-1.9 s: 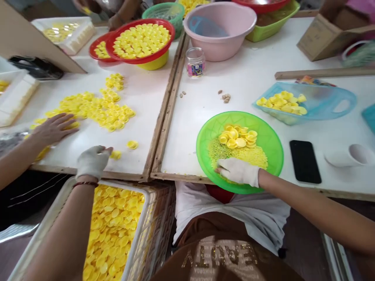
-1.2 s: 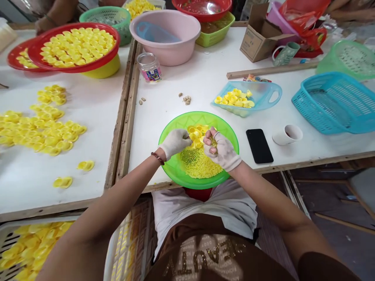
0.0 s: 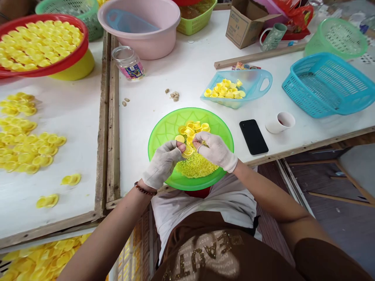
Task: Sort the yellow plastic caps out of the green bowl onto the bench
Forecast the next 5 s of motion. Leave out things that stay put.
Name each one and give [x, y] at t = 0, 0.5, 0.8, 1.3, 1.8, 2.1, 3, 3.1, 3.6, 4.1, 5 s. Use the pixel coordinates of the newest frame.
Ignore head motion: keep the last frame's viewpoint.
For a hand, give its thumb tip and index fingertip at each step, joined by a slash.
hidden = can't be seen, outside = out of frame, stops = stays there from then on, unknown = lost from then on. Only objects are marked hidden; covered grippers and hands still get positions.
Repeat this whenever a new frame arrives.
yellow plastic cap: [188, 151] [121, 177] [83, 192] [79, 194] [74, 197] stops
yellow plastic cap: hidden hidden hidden hidden hidden [186, 146] [193, 147] [193, 147] [190, 146] [188, 145] [189, 153]
right hand: [193, 144]/[193, 145] [193, 154]/[193, 156] [187, 165]/[187, 168] [184, 176]/[189, 178] [196, 133]/[198, 139] [195, 123]/[198, 133] [198, 114]/[196, 123] [196, 113]/[192, 123] [192, 143]/[191, 141] [190, 149]/[189, 144] [193, 152]/[193, 151]

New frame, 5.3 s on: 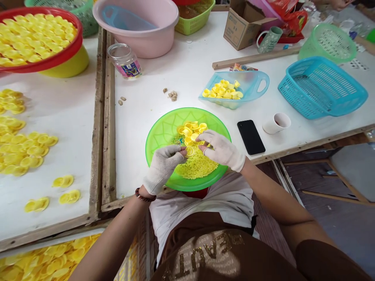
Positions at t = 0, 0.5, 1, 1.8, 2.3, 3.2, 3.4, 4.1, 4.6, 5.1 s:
yellow plastic cap: [186, 151] hidden hidden [40, 183] stops
yellow plastic cap: hidden hidden hidden hidden hidden [174, 148] [189, 153] [191, 151] [188, 149] [186, 147]
left hand: [188, 152]/[187, 151] [171, 152]/[175, 149] unknown
right hand: [198, 148]/[194, 145] [202, 152]/[198, 148] [197, 158]/[195, 156] [196, 159]/[195, 156] [188, 170]/[186, 171] [180, 147]/[190, 152] [195, 115]/[195, 130] [194, 118]/[194, 131] [188, 131]/[189, 142] [197, 145]/[197, 145]

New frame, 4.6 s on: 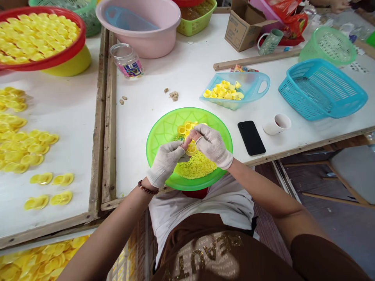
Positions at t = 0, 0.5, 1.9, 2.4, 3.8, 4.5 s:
yellow plastic cap: [189, 148] [187, 147] [80, 193] [76, 201] stops
yellow plastic cap: hidden hidden hidden hidden [189, 149] [70, 165]
left hand: [191, 144]/[189, 151] [187, 143]/[186, 145] [64, 198]/[68, 204] [118, 162]/[123, 159] [188, 146]/[185, 149] [67, 162]/[63, 168]
right hand: [191, 130]/[191, 141] [198, 145]/[198, 145] [194, 158]/[190, 158] [179, 176]/[184, 175] [205, 117]/[203, 131] [186, 164]/[187, 164]

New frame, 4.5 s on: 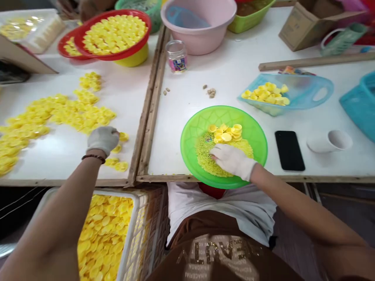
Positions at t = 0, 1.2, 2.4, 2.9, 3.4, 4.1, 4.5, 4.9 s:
yellow plastic cap: hidden [222, 147] [214, 142] [119, 122] [119, 127] stops
left hand: [121, 134]/[118, 137] [227, 143]/[220, 147] [215, 139]/[212, 141] [119, 116]/[112, 127] [190, 112]/[189, 117] [223, 138]/[215, 140] [227, 142]/[220, 145] [220, 136]/[217, 135]
right hand: [213, 159]/[213, 159] [249, 108]/[240, 125] [232, 137]/[226, 138] unknown

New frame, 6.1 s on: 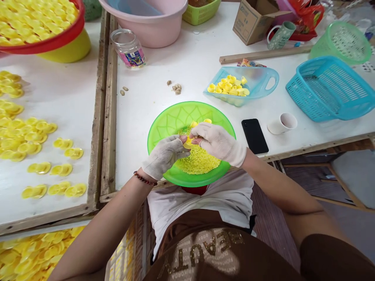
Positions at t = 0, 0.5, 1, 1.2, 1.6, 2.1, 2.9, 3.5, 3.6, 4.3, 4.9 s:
yellow plastic cap: [189, 143] [191, 142] [186, 140] [147, 131] [74, 173] [76, 171] stops
left hand: [187, 138]/[188, 139] [190, 140]/[189, 139] [181, 136]/[181, 136] [135, 131]/[139, 132] [65, 168]/[67, 171] [184, 136]/[185, 138] [198, 141]/[193, 145] [195, 140]/[191, 144] [195, 138]/[190, 142] [190, 140]/[186, 144] [190, 142]/[187, 147]
right hand: [198, 139]/[194, 143] [201, 142]/[197, 146] [205, 149]/[202, 152] [202, 155]/[200, 157] [191, 159]/[192, 158] [191, 136]/[196, 142] [214, 103]/[209, 118] [201, 126]/[196, 126] [204, 126]/[200, 126] [203, 141]/[200, 141] [196, 147]/[195, 144]

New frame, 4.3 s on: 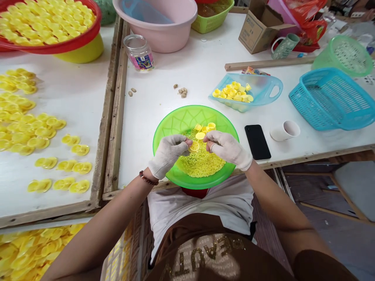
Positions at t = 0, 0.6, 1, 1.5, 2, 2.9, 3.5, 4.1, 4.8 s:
yellow plastic cap: [195, 146] [193, 147] [181, 138] [82, 139] [85, 136] stops
left hand: [195, 142]/[191, 146] [195, 145]/[192, 149] [172, 135]/[175, 137] [78, 134]/[75, 140] [198, 136]/[200, 137] [201, 148]/[200, 144] [201, 139]/[200, 140] [205, 140]/[198, 140] [205, 142]/[197, 141]
right hand: [207, 144]/[204, 144] [200, 149]/[199, 147] [207, 153]/[202, 151] [192, 161]/[187, 162] [192, 152]/[198, 157] [218, 111]/[215, 126] [203, 148]/[198, 142] [208, 140]/[204, 139] [204, 146]/[203, 144]

